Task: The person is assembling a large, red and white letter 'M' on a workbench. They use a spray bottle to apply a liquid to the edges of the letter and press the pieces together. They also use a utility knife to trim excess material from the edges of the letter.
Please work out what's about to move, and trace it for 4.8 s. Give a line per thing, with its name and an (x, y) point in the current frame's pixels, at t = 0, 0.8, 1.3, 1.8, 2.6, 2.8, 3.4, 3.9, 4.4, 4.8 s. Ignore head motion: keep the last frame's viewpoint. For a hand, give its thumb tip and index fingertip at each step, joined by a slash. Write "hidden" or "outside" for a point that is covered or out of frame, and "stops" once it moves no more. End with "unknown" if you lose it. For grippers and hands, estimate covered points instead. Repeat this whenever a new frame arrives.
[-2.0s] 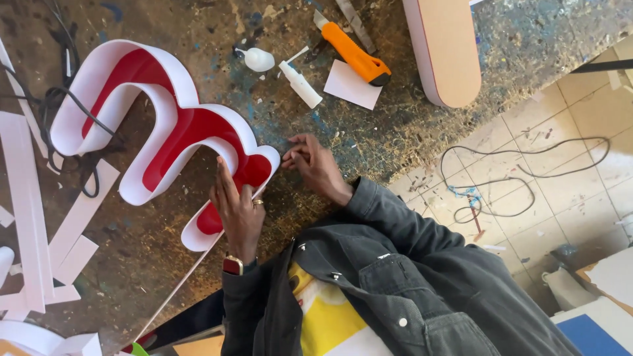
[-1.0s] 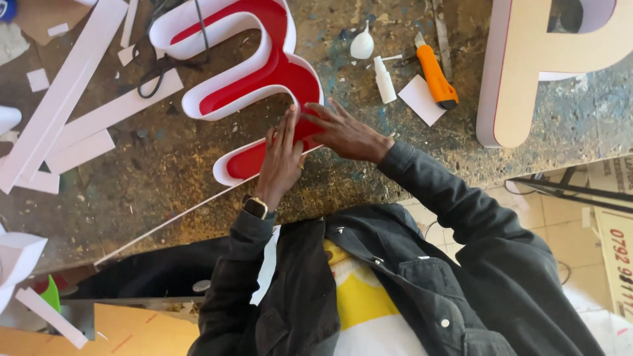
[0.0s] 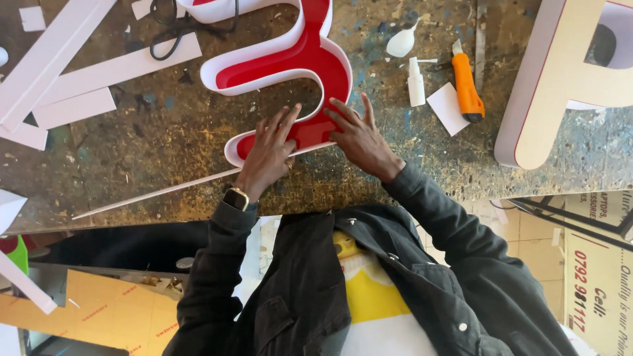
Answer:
white squeeze glue bottle: (401, 43) (401, 43) (401, 43) (401, 43) (401, 43) (401, 43) (401, 43) (357, 122) (335, 129) (332, 130)
long white edging strip: (156, 194) (157, 200) (160, 203) (160, 200) (158, 197) (154, 192) (155, 196) (151, 184) stops
left hand: (291, 156)/(290, 150) (280, 157)/(283, 151) (284, 154)/(285, 149) (282, 153)/(285, 150) (279, 155)/(283, 149) (284, 153)/(283, 150) (280, 156)/(282, 151) (284, 150)/(281, 148) stops
right hand: (333, 141)/(334, 138) (331, 140)/(332, 138) (331, 138)/(332, 138) (330, 139)/(330, 141) (332, 142)/(329, 141) (330, 141)/(329, 140) (388, 58)/(423, 27) (341, 127)/(345, 116) (320, 129)/(331, 120) (318, 132)/(324, 120)

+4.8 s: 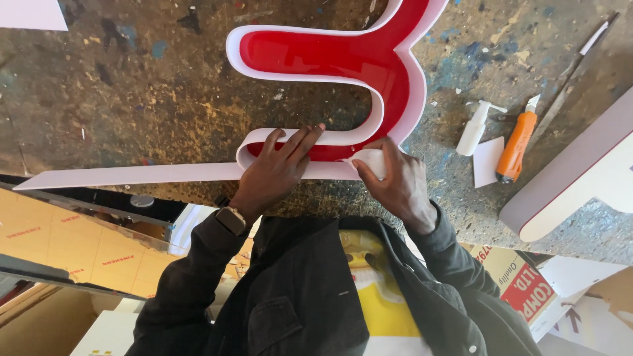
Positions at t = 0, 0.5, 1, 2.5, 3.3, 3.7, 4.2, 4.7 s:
red and white letter M: (324, 54) (324, 55) (326, 54) (337, 61) (335, 60) stops
white squeeze glue bottle: (369, 160) (344, 161) (391, 158) (478, 74) stops
small white spray bottle: (472, 133) (472, 133) (472, 133) (438, 134) (379, 118) (354, 115) (358, 121) (449, 116)
long white edging strip: (131, 175) (130, 176) (129, 175) (128, 194) stops
left hand: (302, 160)/(305, 153) (303, 160)/(304, 153) (301, 160)/(302, 154) (304, 170)/(297, 166) (306, 170)/(300, 164) (306, 170)/(303, 158) (305, 169)/(303, 154) (306, 168)/(299, 158)
right hand: (355, 162)/(365, 149) (332, 165)/(341, 151) (373, 161)/(380, 148) (445, 125)/(426, 129) (357, 126)/(389, 156) (328, 132)/(355, 149) (337, 138)/(365, 159) (455, 127)/(438, 143)

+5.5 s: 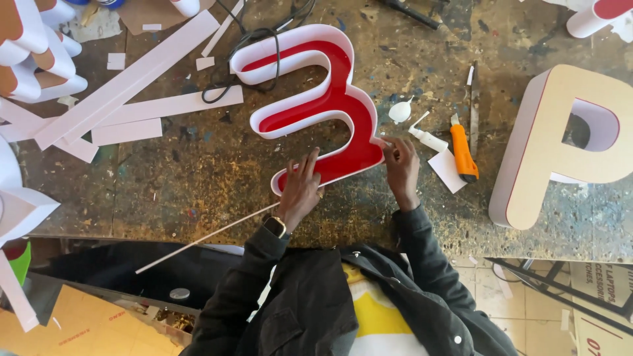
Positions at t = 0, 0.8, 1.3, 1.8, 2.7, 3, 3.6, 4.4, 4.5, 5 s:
long white edging strip: (206, 237) (212, 244) (206, 247) (219, 236) (225, 209) (228, 213) (231, 212) (229, 209) (226, 208) (225, 216)
left hand: (320, 187)/(314, 181) (329, 191)/(326, 170) (303, 200)/(299, 190) (312, 198)/(304, 187) (303, 195)/(304, 166) (302, 194)/(306, 163) (303, 192)/(306, 165) (303, 185)/(305, 160) (303, 185)/(305, 160) (305, 190)/(306, 163)
right hand: (385, 141)/(383, 138) (342, 175)/(343, 170) (343, 175)/(347, 168) (352, 166)/(350, 145) (349, 162)/(350, 146) (347, 160)/(350, 145) (348, 160)/(350, 145) (329, 175)/(331, 171) stops

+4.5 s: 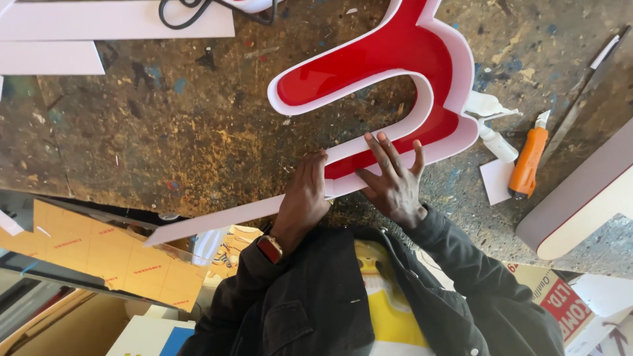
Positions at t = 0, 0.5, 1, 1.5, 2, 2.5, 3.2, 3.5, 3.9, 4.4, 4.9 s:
red and white letter M: (356, 61) (353, 61) (354, 62) (352, 61) (354, 62) (375, 58) stops
orange utility knife: (529, 160) (529, 160) (529, 160) (529, 160) (529, 160) (530, 142) (384, 217) stops
long white edging strip: (222, 219) (220, 222) (221, 224) (218, 221) (214, 224) (227, 227) (247, 221) (254, 222) (251, 214) stops
left hand: (320, 182)/(328, 155) (320, 186)/(327, 157) (318, 184)/(326, 158) (314, 183)/(326, 157) (314, 185)/(324, 159) (335, 186)/(339, 159) (351, 198)/(353, 164) (357, 198)/(358, 162) (356, 189)/(357, 161) stops
right hand: (354, 172)/(359, 171) (354, 170)/(363, 175) (342, 174)/(353, 175) (347, 175)/(355, 178) (340, 180)/(350, 173) (517, 141)/(541, 139) (373, 218)/(374, 210) (368, 216)/(370, 210) (367, 215)/(370, 207) (370, 213)/(371, 204) (372, 216)/(374, 207)

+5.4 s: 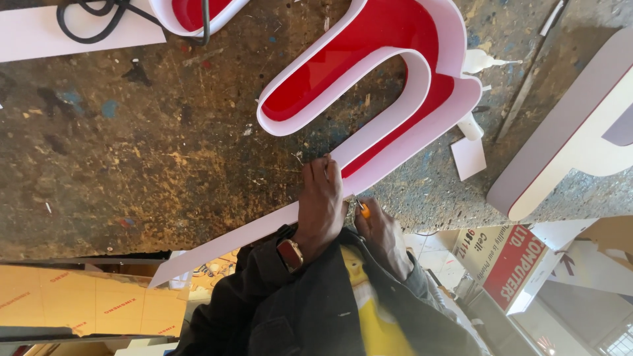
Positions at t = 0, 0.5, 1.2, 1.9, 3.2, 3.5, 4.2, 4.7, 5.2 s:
orange utility knife: (365, 211) (363, 210) (363, 211) (362, 209) (367, 210) (367, 212) (362, 213) (358, 215) (400, 188)
long white edging strip: (230, 241) (229, 241) (227, 238) (230, 237) (229, 233) (226, 232) (226, 232) (225, 227) (193, 208)
left hand: (335, 192)/(333, 162) (333, 188)/(333, 164) (330, 182)/(332, 167) (330, 172)/(331, 168) (330, 171)/(329, 160) (330, 169)/(330, 159) (329, 173)/(329, 165) (326, 171)/(331, 154) (316, 203)/(334, 157)
right hand: (354, 213)/(356, 203) (356, 212)/(355, 203) (354, 212)/(354, 203) (355, 212)/(353, 198) (357, 212)/(365, 216) (362, 215)/(370, 219) (355, 217)/(362, 221) (353, 214)/(363, 222) (385, 193)/(392, 179)

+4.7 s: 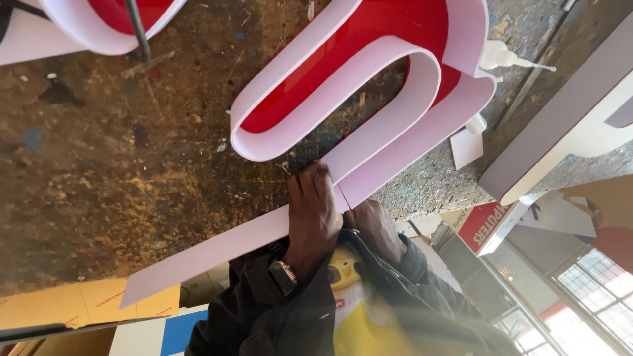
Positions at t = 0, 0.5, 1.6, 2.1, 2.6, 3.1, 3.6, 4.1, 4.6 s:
red and white letter M: (331, 45) (341, 50) (356, 119) (350, 108) (361, 112) (368, 100) (383, 105) (381, 107) (378, 99)
orange utility knife: (351, 212) (391, 179) (443, 151) stops
long white edging strip: (213, 251) (175, 236) (123, 201) stops
left hand: (320, 188)/(324, 168) (310, 220)/(329, 179) (355, 204)/(357, 188) (350, 201)/(351, 185) (355, 199)/(352, 184) (354, 195)/(343, 171) (348, 198)/(350, 177) (352, 195)/(349, 177) (355, 198)/(342, 178)
right hand: (346, 212)/(356, 217) (379, 189)/(386, 174) (356, 193)/(368, 198) (352, 184)/(362, 190) (350, 186)/(363, 187) (346, 186)/(357, 182) (351, 182)/(358, 185) (350, 183)/(357, 188) (537, 152)/(526, 126)

